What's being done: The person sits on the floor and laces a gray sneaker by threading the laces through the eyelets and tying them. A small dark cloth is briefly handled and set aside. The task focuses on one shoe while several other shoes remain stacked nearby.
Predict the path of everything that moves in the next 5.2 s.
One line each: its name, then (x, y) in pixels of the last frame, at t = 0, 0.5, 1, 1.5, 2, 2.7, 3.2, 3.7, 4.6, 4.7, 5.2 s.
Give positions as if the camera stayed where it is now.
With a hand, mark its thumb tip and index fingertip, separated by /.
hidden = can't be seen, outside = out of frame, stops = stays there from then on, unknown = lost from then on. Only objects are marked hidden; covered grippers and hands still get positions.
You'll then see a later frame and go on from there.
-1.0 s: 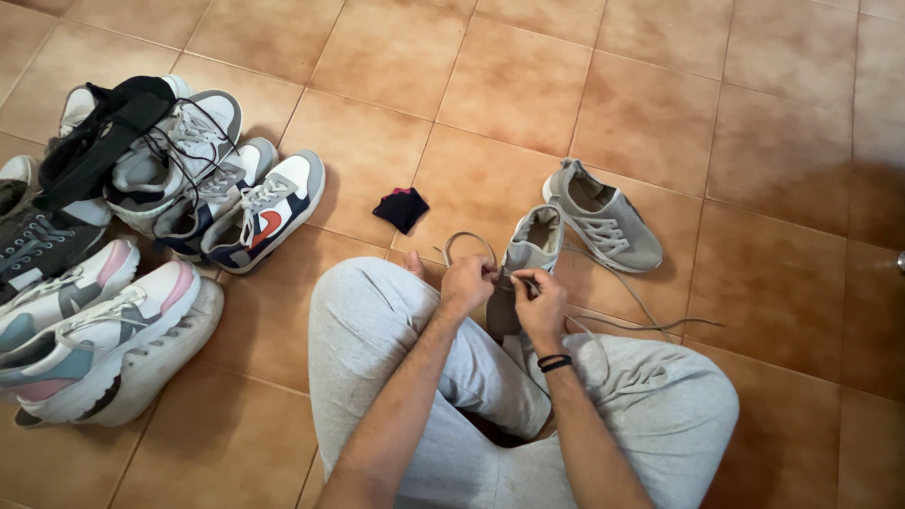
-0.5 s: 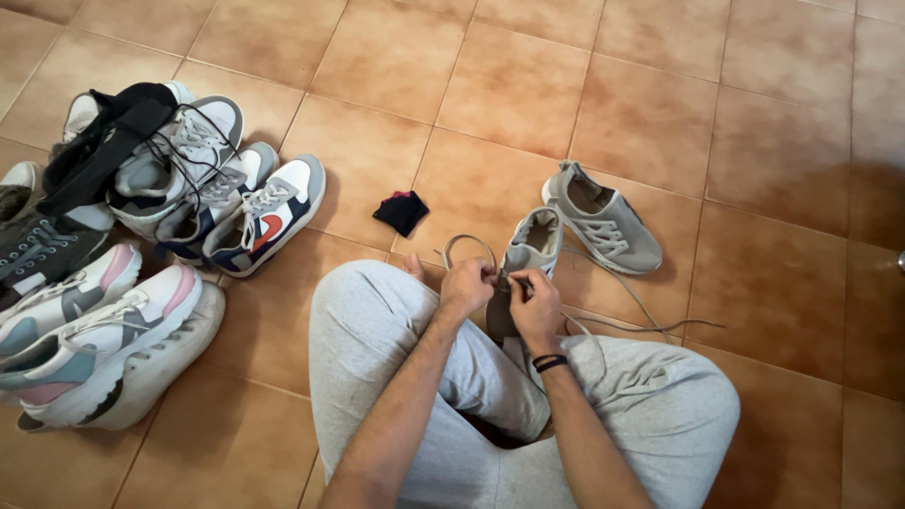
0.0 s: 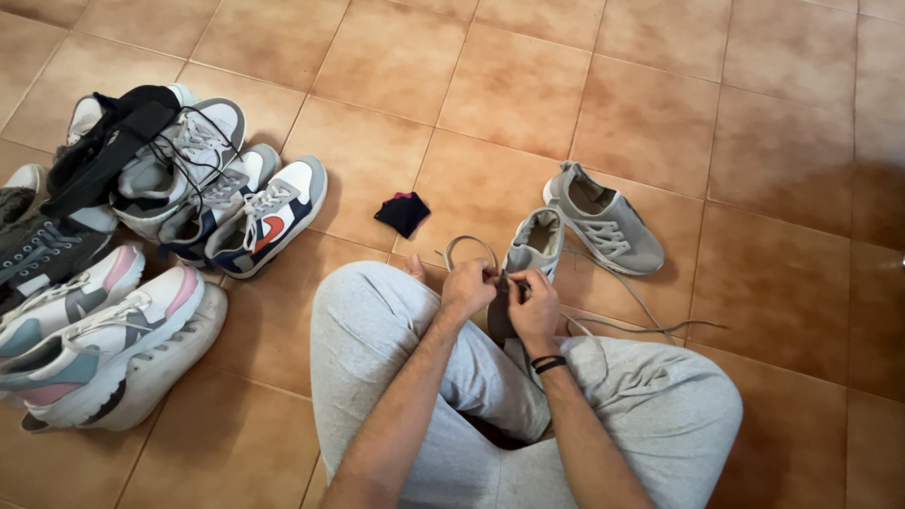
left hand: (494, 280)/(492, 275) (492, 281)/(492, 274) (478, 265)/(479, 261) (493, 272)/(496, 266) (492, 273)/(495, 268) (456, 249)/(461, 243) (496, 276)/(502, 265) (496, 279)/(503, 267) (492, 276)/(494, 273) (494, 276)/(497, 272) (472, 257)/(470, 254)

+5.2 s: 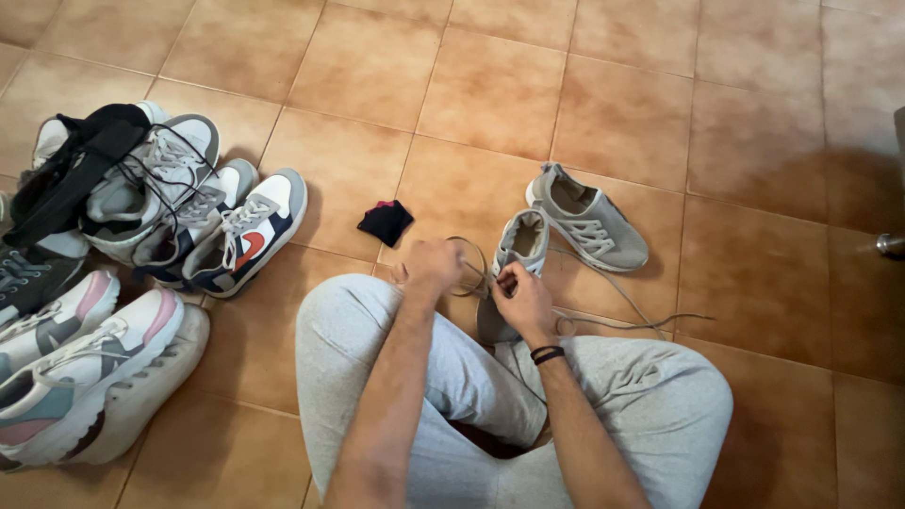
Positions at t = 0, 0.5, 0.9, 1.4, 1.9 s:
gray shoelace: (482, 279) (497, 280) (496, 281) (515, 283) (527, 291)
left hand: (459, 261)/(457, 258) (486, 272)/(486, 259) (487, 278)/(486, 274) (485, 279)/(486, 273) (494, 281)/(490, 276)
right hand: (493, 283)/(503, 279) (508, 281)/(507, 276) (506, 293)/(509, 283) (539, 288)/(545, 283) (555, 296)/(557, 288)

